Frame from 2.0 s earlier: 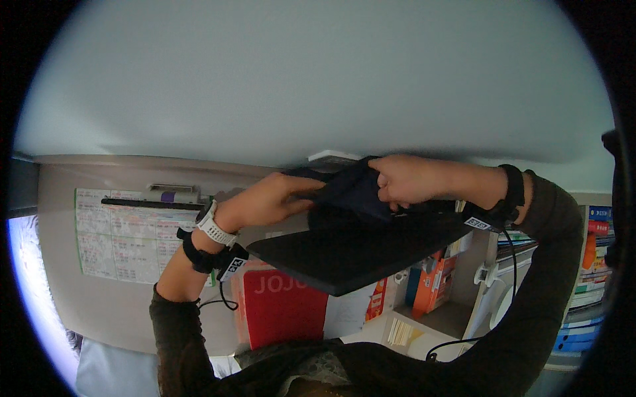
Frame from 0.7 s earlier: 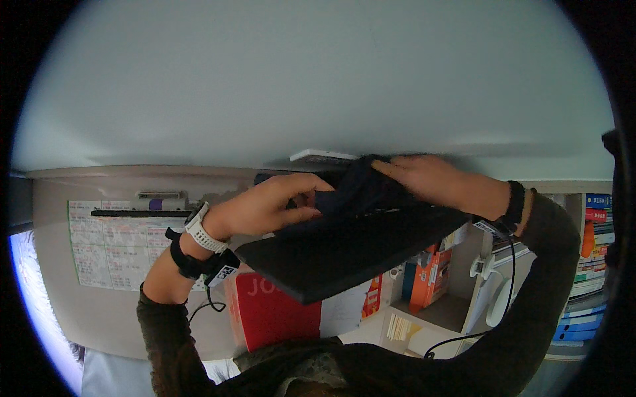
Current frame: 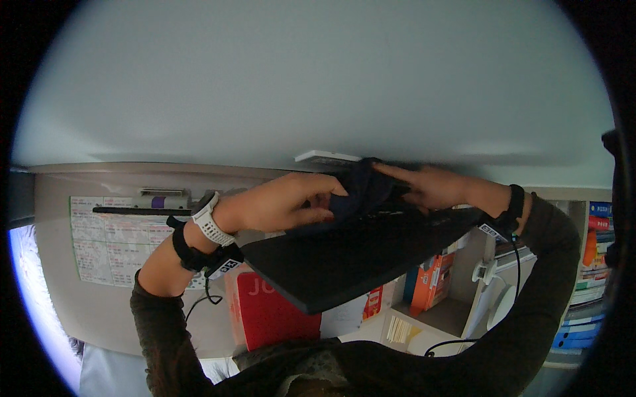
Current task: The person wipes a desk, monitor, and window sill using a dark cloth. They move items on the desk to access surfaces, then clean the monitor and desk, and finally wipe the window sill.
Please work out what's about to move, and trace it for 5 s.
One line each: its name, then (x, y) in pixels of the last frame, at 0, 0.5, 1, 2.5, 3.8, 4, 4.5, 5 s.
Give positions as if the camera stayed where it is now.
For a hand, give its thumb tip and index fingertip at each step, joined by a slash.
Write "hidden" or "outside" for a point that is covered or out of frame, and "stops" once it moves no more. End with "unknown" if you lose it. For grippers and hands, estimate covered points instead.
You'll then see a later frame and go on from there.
dark navy cloth: (362, 191) (363, 188) (363, 188) (262, 190) (232, 202) (273, 206) (295, 170) (295, 162)
left hand: (326, 220)/(344, 196) (332, 215)/(347, 192) (340, 210)/(354, 190) (249, 210)/(235, 185) (233, 211)/(229, 191) (279, 201)/(282, 176) (307, 199)/(330, 195) (302, 175)/(332, 172)
right hand: (408, 199)/(377, 162) (412, 196)/(379, 165) (417, 196)/(383, 168) (414, 201)/(394, 195) (428, 244)/(407, 230) (428, 247)/(406, 231) (419, 247)/(403, 231) (418, 251)/(401, 231)

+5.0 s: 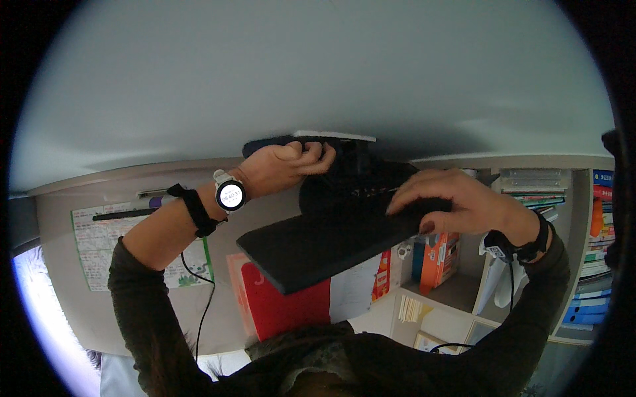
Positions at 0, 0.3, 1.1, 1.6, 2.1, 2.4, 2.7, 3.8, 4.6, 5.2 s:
dark navy cloth: (283, 146) (267, 151) (273, 142) (205, 170) (290, 153) (421, 159) (411, 161) (377, 168) (380, 172) (439, 174)
left hand: (292, 159)/(323, 152) (277, 174)/(286, 166) (207, 152)/(206, 111) (128, 202)/(168, 150) (187, 171)/(176, 87) (307, 170)/(323, 162) (330, 183)/(342, 175) (345, 203)/(355, 192) (345, 199)/(355, 186) (329, 202)/(349, 190)
right hand: (419, 231)/(399, 210) (420, 227)/(398, 209) (345, 169)/(303, 113) (250, 223)/(200, 143) (334, 194)/(283, 125) (446, 173)/(424, 146) (432, 173)/(401, 149) (394, 170)/(372, 152) (397, 169)/(377, 155) (470, 180)/(445, 171)

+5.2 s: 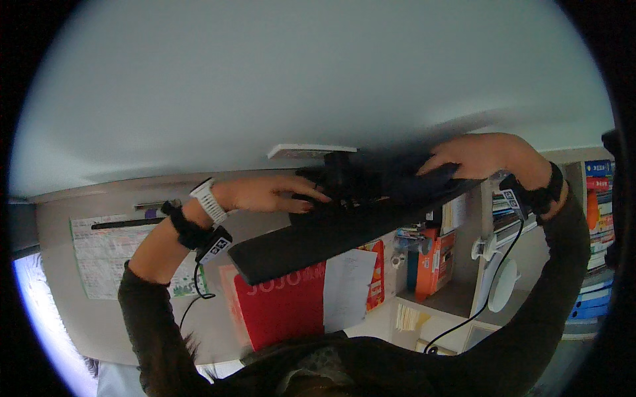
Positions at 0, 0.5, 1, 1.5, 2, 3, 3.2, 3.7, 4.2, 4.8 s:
dark navy cloth: (417, 177) (422, 196) (274, 194) (464, 161) (439, 178) (437, 203) (362, 240) (350, 313) (375, 321) (344, 299)
left hand: (303, 211)/(324, 199) (193, 216)/(221, 191) (191, 219)/(202, 191) (177, 224)/(184, 193) (165, 230)/(169, 194) (134, 190)/(152, 158) (133, 234)/(133, 201) (324, 317)/(333, 299) (360, 345)/(360, 322) (305, 344)/(304, 329)
right hand: (450, 180)/(423, 173) (458, 197)/(425, 161) (292, 219)/(281, 189) (456, 182)/(468, 160) (444, 174)/(450, 166) (431, 205)/(433, 198) (388, 224)/(385, 218) (387, 308)/(357, 302) (386, 315)/(379, 296) (356, 292)/(343, 288)

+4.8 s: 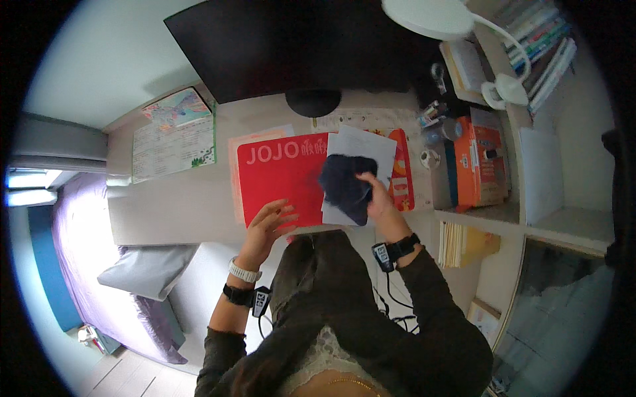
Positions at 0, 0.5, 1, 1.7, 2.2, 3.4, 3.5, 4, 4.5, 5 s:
dark navy cloth: (347, 184) (329, 110) (344, 108) (363, 106) (376, 108) (385, 121) (387, 121) (388, 116) (390, 112) (391, 108)
left hand: (277, 213)/(285, 201) (291, 163)/(290, 146) (313, 159)/(305, 137) (310, 162)/(303, 139) (307, 161)/(300, 138) (366, 95)/(364, 88) (358, 95)/(359, 89) (349, 94)/(344, 84) (350, 95)/(343, 85) (350, 100)/(346, 93)
right hand: (360, 173)/(348, 171) (322, 117)/(323, 97) (347, 81)/(353, 71) (369, 116)/(360, 104) (380, 124)/(369, 109) (364, 120)/(364, 105) (366, 120)/(364, 106) (386, 115)/(390, 104) (378, 88)/(385, 80) (373, 89)/(383, 82)

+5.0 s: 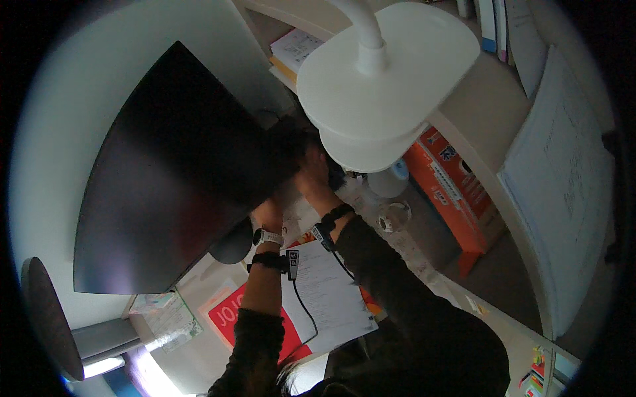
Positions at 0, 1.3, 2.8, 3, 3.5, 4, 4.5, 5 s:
dark navy cloth: (323, 167) (325, 170) hidden hidden (314, 168) (297, 185) (264, 239) (207, 311)
left hand: (274, 194)/(265, 188) (272, 195)/(262, 189) (279, 183)/(271, 170) (283, 189)/(274, 176) (283, 234)/(269, 220) (280, 287)/(265, 274) (269, 326)/(263, 319) (201, 326)/(205, 308)
right hand: (287, 164)/(293, 144) (286, 165)/(286, 147) (306, 163)/(307, 147) (305, 158)/(305, 143) (302, 181)/(296, 167) (276, 201)/(265, 190) (267, 241)/(260, 233) (191, 298)/(193, 301)

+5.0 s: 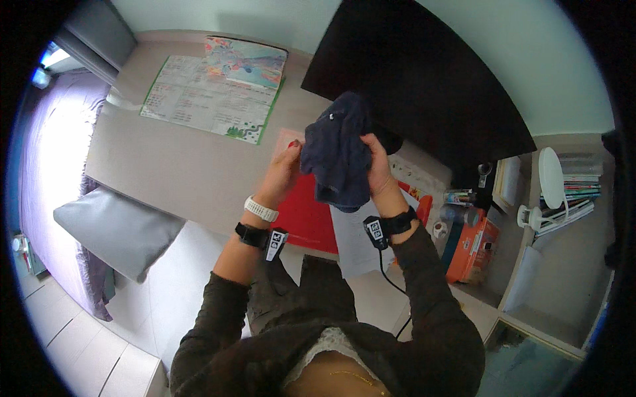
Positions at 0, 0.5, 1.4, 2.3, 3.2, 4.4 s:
dark navy cloth: (339, 151) (280, 168) (267, 182) (336, 98) (312, 119) (335, 122)
left hand: (298, 147)/(313, 142) (250, 158)/(258, 149) (264, 179)/(266, 168) (222, 177)/(229, 173) (237, 196)/(242, 189) (228, 84)/(240, 70)
right hand: (361, 134)/(342, 133) (311, 153)/(302, 151) (280, 203)/(276, 179) (329, 102)/(343, 90) (310, 131)/(309, 114) (325, 131)/(335, 111)

